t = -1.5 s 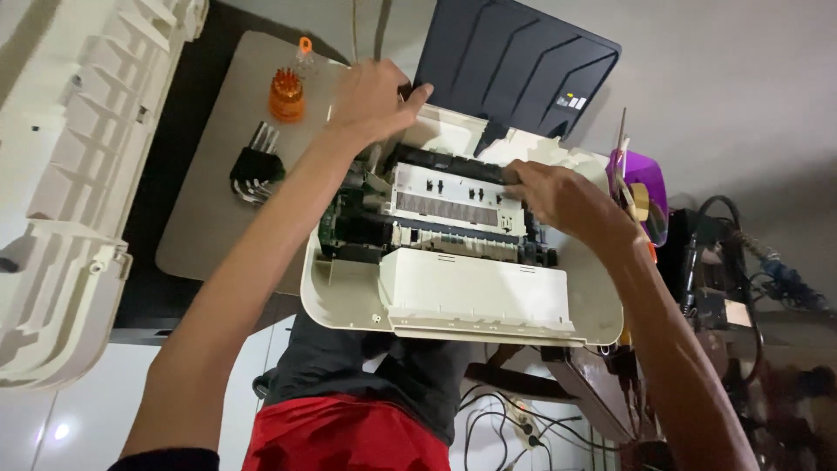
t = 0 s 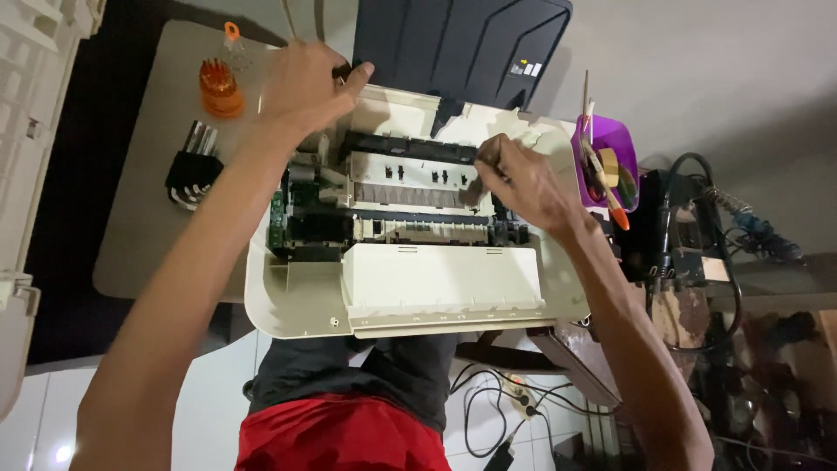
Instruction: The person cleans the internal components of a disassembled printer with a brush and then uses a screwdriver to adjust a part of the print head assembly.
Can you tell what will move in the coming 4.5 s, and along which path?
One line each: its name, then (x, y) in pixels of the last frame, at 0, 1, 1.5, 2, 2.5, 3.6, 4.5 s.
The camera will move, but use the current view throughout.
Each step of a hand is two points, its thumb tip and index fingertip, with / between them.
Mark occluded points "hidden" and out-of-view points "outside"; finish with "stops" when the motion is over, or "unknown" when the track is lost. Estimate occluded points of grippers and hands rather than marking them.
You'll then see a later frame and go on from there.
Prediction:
brown-handled cleaning brush: (485, 167) (517, 158) (504, 170) (479, 163) (410, 157) (399, 157) (394, 197)
right hand: (482, 165)/(485, 172) (514, 149)/(521, 152) (497, 163)/(507, 167) (470, 166)/(469, 166) (405, 156)/(401, 171) (397, 151)/(400, 160) (387, 198)/(391, 207)

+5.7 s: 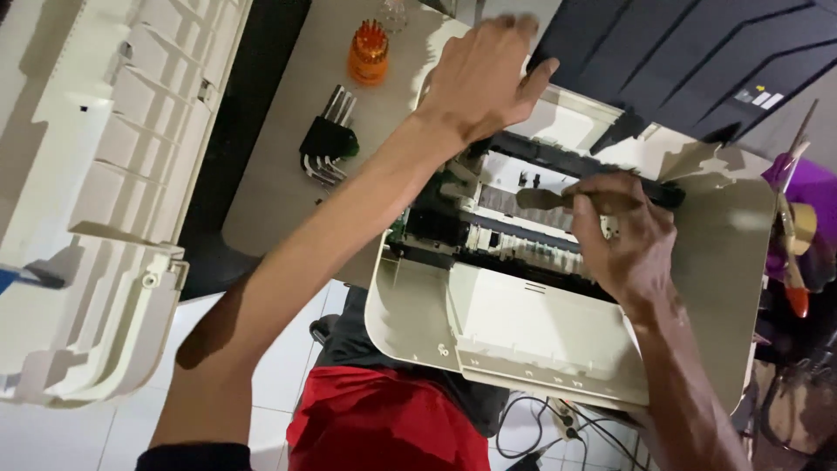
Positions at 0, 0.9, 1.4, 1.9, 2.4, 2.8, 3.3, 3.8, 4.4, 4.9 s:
brown-handled cleaning brush: (575, 200) (605, 197) (634, 206) (611, 188) (589, 216) (613, 214) (600, 221) (592, 240) (532, 237) (568, 226)
left hand: (551, 61)/(527, 49) (449, 206)/(470, 212) (448, 214)/(445, 224) (444, 215)/(443, 217) (473, 221)/(460, 231) (525, 106)/(535, 87) (371, 68)/(347, 12) (377, 61)/outside (534, 90)/(535, 39) (513, 62)/(511, 11)
right hand: (585, 190)/(592, 193) (594, 182)/(605, 189) (624, 201)/(630, 219) (599, 191)/(611, 197) (592, 207)/(590, 201) (624, 211)/(626, 196) (595, 232)/(597, 217) (578, 251)/(592, 241) (520, 249)/(528, 222) (563, 213)/(557, 216)

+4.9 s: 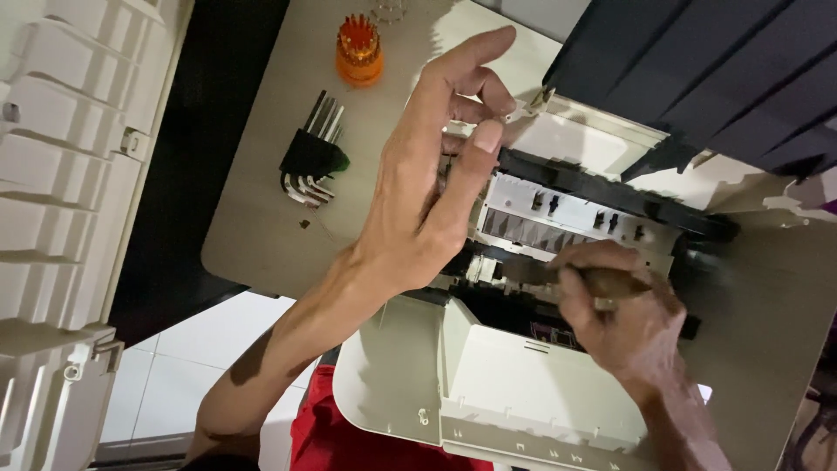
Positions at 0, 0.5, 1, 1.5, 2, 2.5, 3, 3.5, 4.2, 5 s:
brown-handled cleaning brush: (575, 277) (641, 247) (627, 252) (614, 242) (620, 219) (603, 226) (651, 236) (648, 234) (467, 216) (579, 242)
left hand: (490, 131)/(500, 41) (486, 272)/(463, 261) (457, 244)/(450, 276) (463, 251)/(454, 291) (471, 234)/(452, 270) (464, 235)/(455, 258) (534, 135)/(586, 108) (534, 66)/(496, 27) (546, 84)/(501, 55) (553, 113)/(487, 61)
right hand: (570, 264)/(565, 260) (656, 234)/(647, 225) (621, 252)/(620, 244) (605, 249)/(612, 221) (612, 231)/(614, 209) (590, 238)/(595, 222) (652, 229)/(655, 232) (676, 228)/(651, 219) (475, 210)/(477, 217) (565, 231)/(573, 251)

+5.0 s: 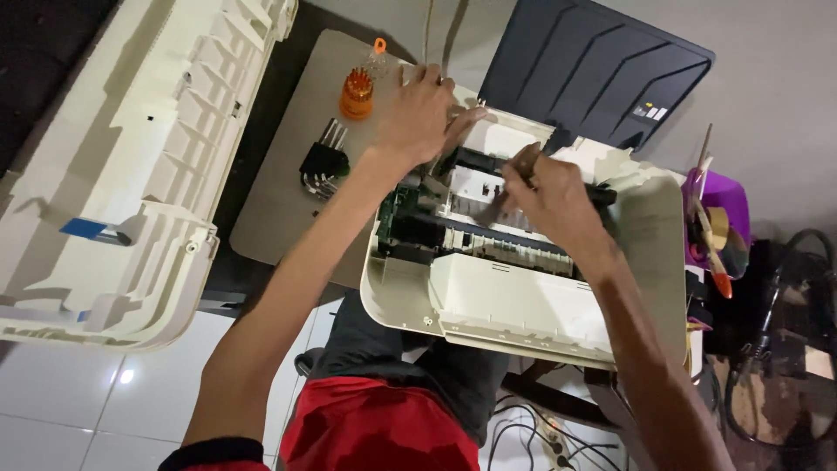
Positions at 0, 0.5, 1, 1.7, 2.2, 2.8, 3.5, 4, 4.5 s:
brown-handled cleaning brush: (514, 181) (496, 173) (554, 183) (602, 206) (591, 212) (631, 208) (651, 219) (658, 242) (783, 292)
left hand: (487, 111)/(444, 94) (488, 113)/(449, 87) (486, 112)/(440, 93) (480, 114)/(436, 97) (477, 116)/(435, 100) (482, 116)/(440, 97) (474, 119)/(442, 92) (458, 124)/(439, 95) (443, 140)/(467, 116)
right hand: (504, 174)/(512, 188) (495, 162)/(498, 191) (542, 187)/(554, 192) (595, 200)/(592, 213) (589, 205)/(587, 219) (640, 194)/(635, 209) (661, 211)/(650, 239) (660, 231)/(658, 233) (821, 309)/(823, 309)

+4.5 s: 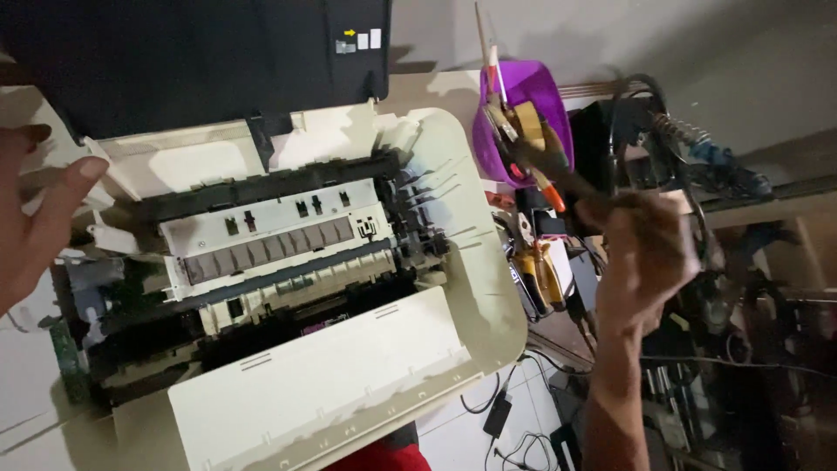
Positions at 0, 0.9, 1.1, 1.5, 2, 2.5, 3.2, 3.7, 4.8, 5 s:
open cream printer body with black paper tray: (281, 275) (281, 275) (281, 275) (281, 275) (281, 275) (271, 283) (264, 286) (263, 296) (267, 293) (268, 286)
brown-handled cleaning brush: (586, 194) (511, 242) (514, 245) (530, 251) (518, 269) hidden hidden hidden hidden hidden
left hand: (85, 193)/(85, 146) (75, 155)/outside (78, 155)/(1, 130) (89, 152)/(4, 130) (73, 165)/outside (48, 94)/(11, 167) outside outside outside outside
right hand: (624, 200)/(625, 199) (495, 286)/(505, 255) (508, 281)/(512, 260) (537, 281)/(541, 265) (536, 280)/(533, 267) (474, 239)/(491, 279) (483, 279)/(471, 274) (488, 297)/(489, 268) (500, 280)/(486, 292) (500, 273)/(490, 296)

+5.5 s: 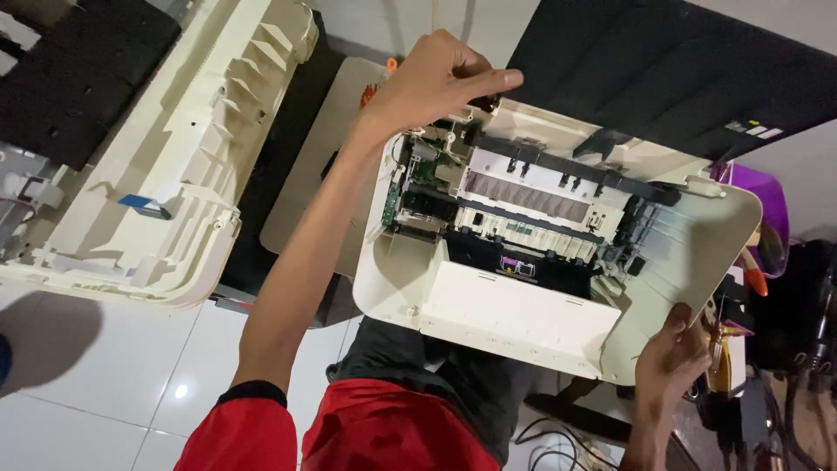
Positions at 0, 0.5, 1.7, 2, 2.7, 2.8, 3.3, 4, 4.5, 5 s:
left hand: (517, 80)/(445, 96) (523, 81)/(452, 101) (521, 81)/(461, 106) (524, 81)/(462, 105) (522, 81)/(473, 114) (522, 82)/(471, 113) (522, 81)/(471, 112) (514, 77)/(452, 103) (514, 76)/(450, 97) (512, 73)/(474, 104)
right hand: (685, 307)/(669, 304) (686, 306)/(666, 320) (684, 306)/(674, 298) (683, 306)/(676, 297) (683, 306)/(679, 296) (682, 307)/(680, 296) (685, 306)/(680, 295) (682, 306)/(669, 294) (678, 304)/(658, 321) (679, 304)/(657, 323)

